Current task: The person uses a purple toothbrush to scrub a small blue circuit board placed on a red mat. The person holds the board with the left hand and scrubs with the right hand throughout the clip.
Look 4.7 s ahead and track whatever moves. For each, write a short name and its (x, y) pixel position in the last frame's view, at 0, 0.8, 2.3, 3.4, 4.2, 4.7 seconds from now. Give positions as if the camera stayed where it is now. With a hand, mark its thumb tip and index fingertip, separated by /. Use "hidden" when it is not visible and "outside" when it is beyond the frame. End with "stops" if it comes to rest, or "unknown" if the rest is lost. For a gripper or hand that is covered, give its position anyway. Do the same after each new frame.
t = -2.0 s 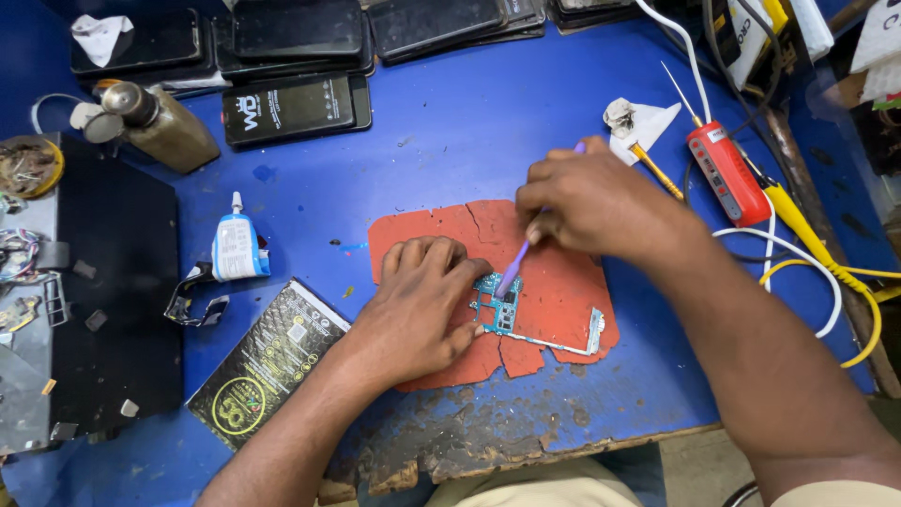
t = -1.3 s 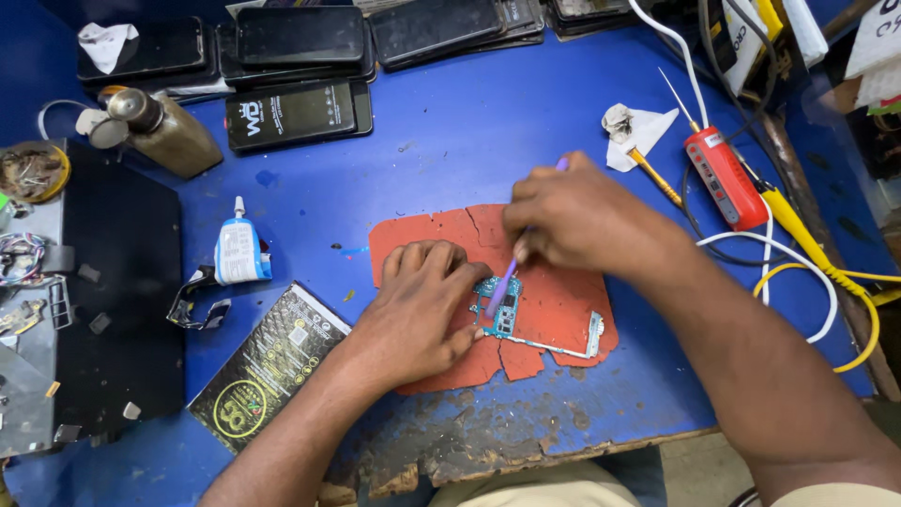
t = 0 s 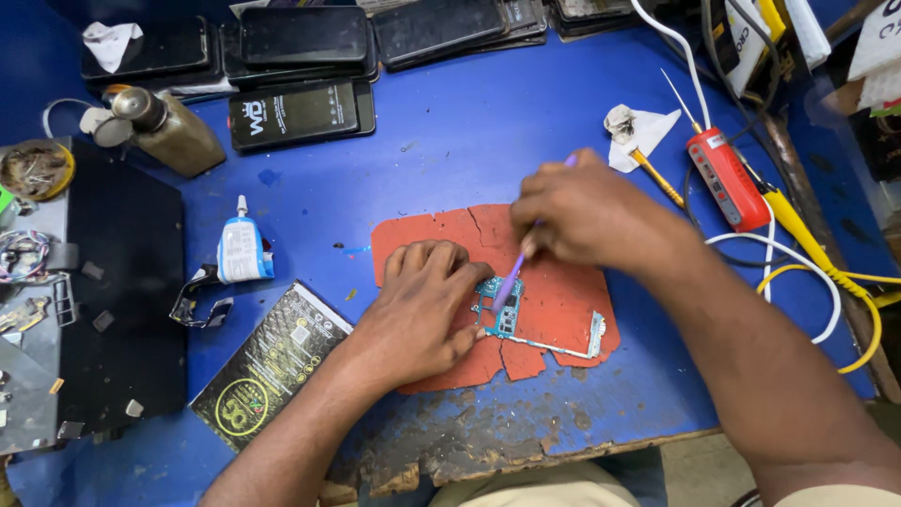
purple toothbrush: (518, 263) (515, 272) (528, 265) (511, 284) (523, 268) (527, 266)

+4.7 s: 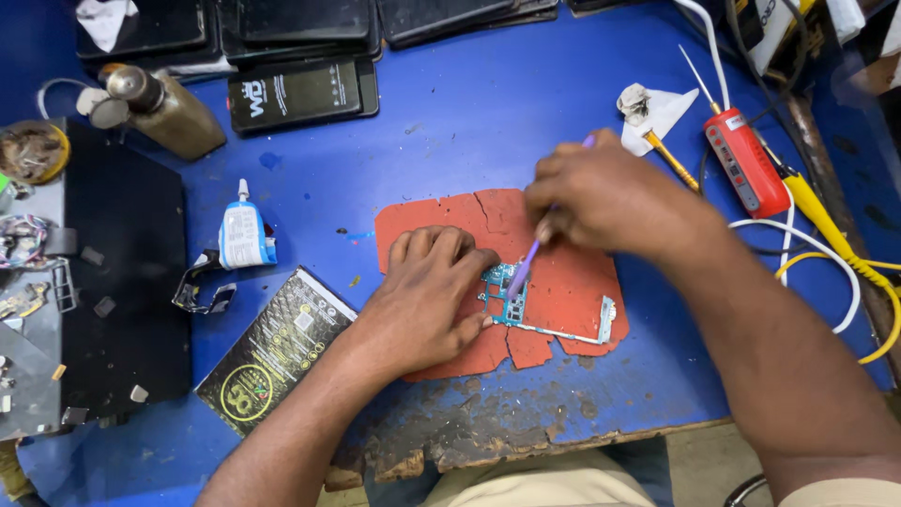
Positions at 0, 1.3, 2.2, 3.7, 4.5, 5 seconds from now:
purple toothbrush: (534, 249) (539, 240) (524, 280) (556, 230) (531, 251) (534, 250)
left hand: (480, 325)/(490, 257) (484, 323)/(491, 257) (484, 325)/(492, 254) (491, 327)/(481, 260) (496, 329)/(480, 263) (498, 330)/(482, 262)
right hand: (542, 240)/(538, 231) (536, 240)/(536, 224) (542, 254)/(540, 238) (581, 220)/(575, 206) (550, 248)/(560, 223) (555, 245)/(564, 224)

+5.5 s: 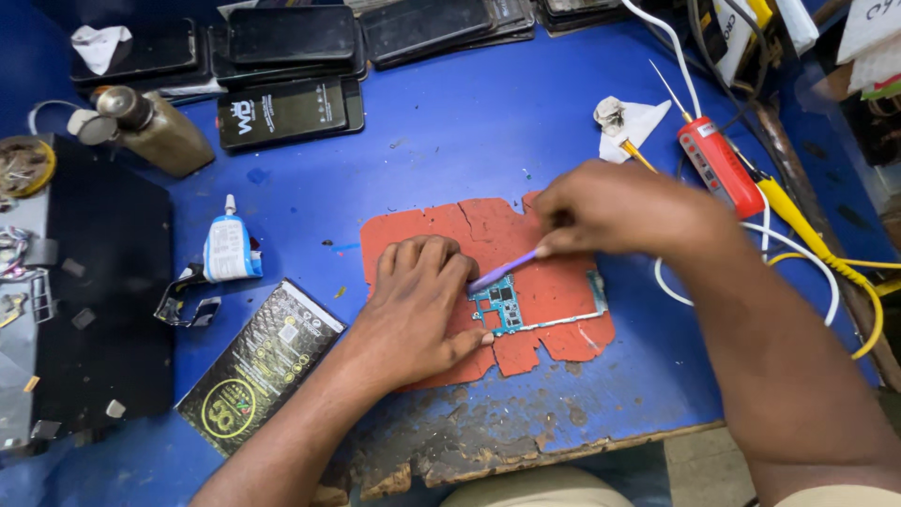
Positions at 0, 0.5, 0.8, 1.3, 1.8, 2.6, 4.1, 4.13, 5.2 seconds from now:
purple toothbrush: (522, 261) (514, 266) (522, 263) (528, 261) (512, 269) (545, 261) (529, 237) (532, 235) (503, 302)
left hand: (484, 340)/(467, 272) (483, 340)/(468, 273) (483, 339)/(468, 272) (486, 341)/(469, 273) (480, 341)/(467, 273) (485, 342)/(468, 273) (479, 341)/(473, 268) (477, 341)/(473, 269) (461, 345)/(482, 281)
right hand: (537, 261)/(560, 243) (539, 258)/(555, 234) (540, 258)/(557, 233) (543, 259)/(560, 236) (539, 260)/(555, 235) (563, 262)/(581, 238) (557, 228)/(566, 200) (556, 226)/(566, 197) (512, 279)/(512, 251)

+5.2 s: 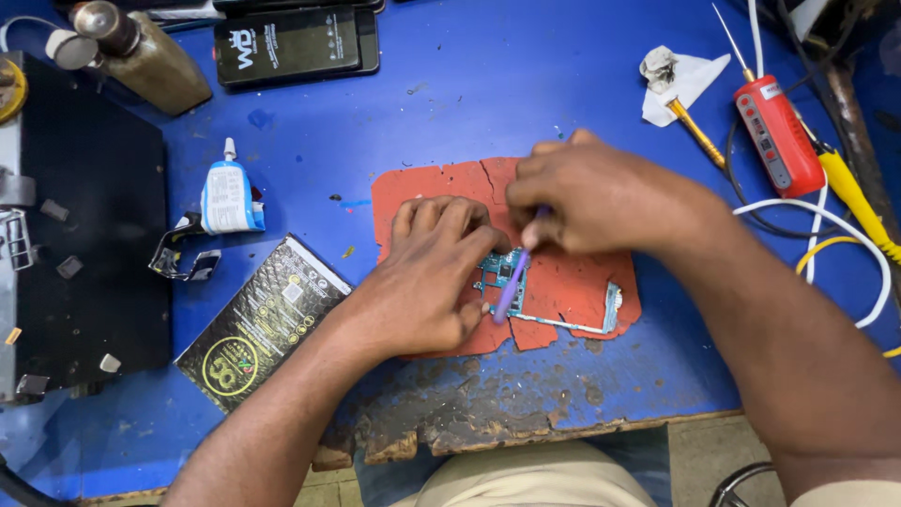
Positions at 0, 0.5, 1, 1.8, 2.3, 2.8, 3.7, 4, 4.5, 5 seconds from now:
purple toothbrush: (521, 266) (542, 233) (515, 270) (548, 217) (522, 272) (545, 234) (527, 251) (518, 254) (541, 220) (516, 264)
right hand: (533, 242)/(535, 212) (540, 220)/(541, 200) (540, 239)/(534, 228) (543, 206)/(537, 191) (542, 233)/(540, 227) (550, 222)/(547, 205) (547, 234)/(542, 214) (548, 225)/(549, 206) (547, 212)/(544, 195) (543, 229)/(542, 220)

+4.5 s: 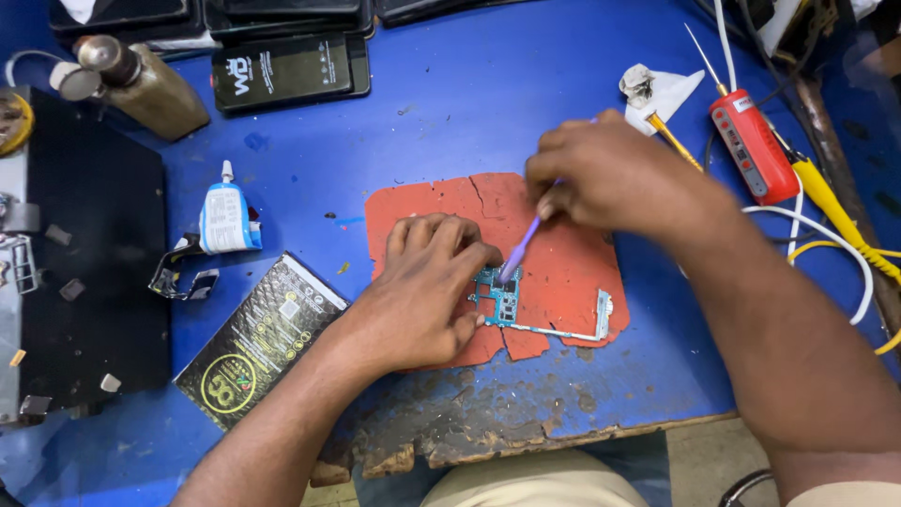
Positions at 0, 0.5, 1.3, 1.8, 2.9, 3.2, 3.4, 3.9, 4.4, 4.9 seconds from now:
purple toothbrush: (532, 230) (509, 273) (535, 230) (512, 267) (546, 220) (547, 218) (534, 236) (543, 241) (517, 264) (549, 244)
left hand: (464, 318)/(494, 257) (473, 319)/(495, 255) (465, 320)/(493, 257) (470, 318)/(493, 257) (487, 328)/(485, 259) (495, 331)/(476, 261) stops
right hand: (538, 222)/(535, 206) (535, 238)/(533, 230) (538, 221)/(530, 204) (537, 241)/(528, 229) (571, 212)/(578, 189) (568, 206)/(565, 184) (554, 225)/(556, 198) (541, 249)/(559, 221) (545, 257)/(570, 227) (552, 249)/(569, 227)

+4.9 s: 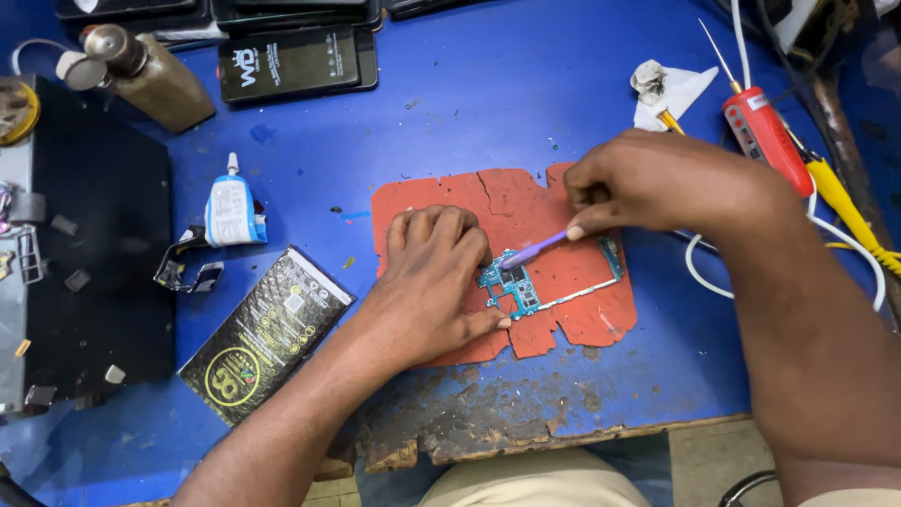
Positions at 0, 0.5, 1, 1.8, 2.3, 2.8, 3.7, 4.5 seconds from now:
purple toothbrush: (555, 239) (517, 261) (551, 237) (522, 256) (538, 245) (530, 253) (547, 238) (518, 259)
right hand: (558, 245)/(575, 222) (545, 254)/(561, 228) (557, 240)/(582, 218) (536, 256)/(553, 226) (550, 254)/(571, 227) (553, 249)/(567, 220) (548, 247)/(575, 225) (544, 252)/(558, 223)

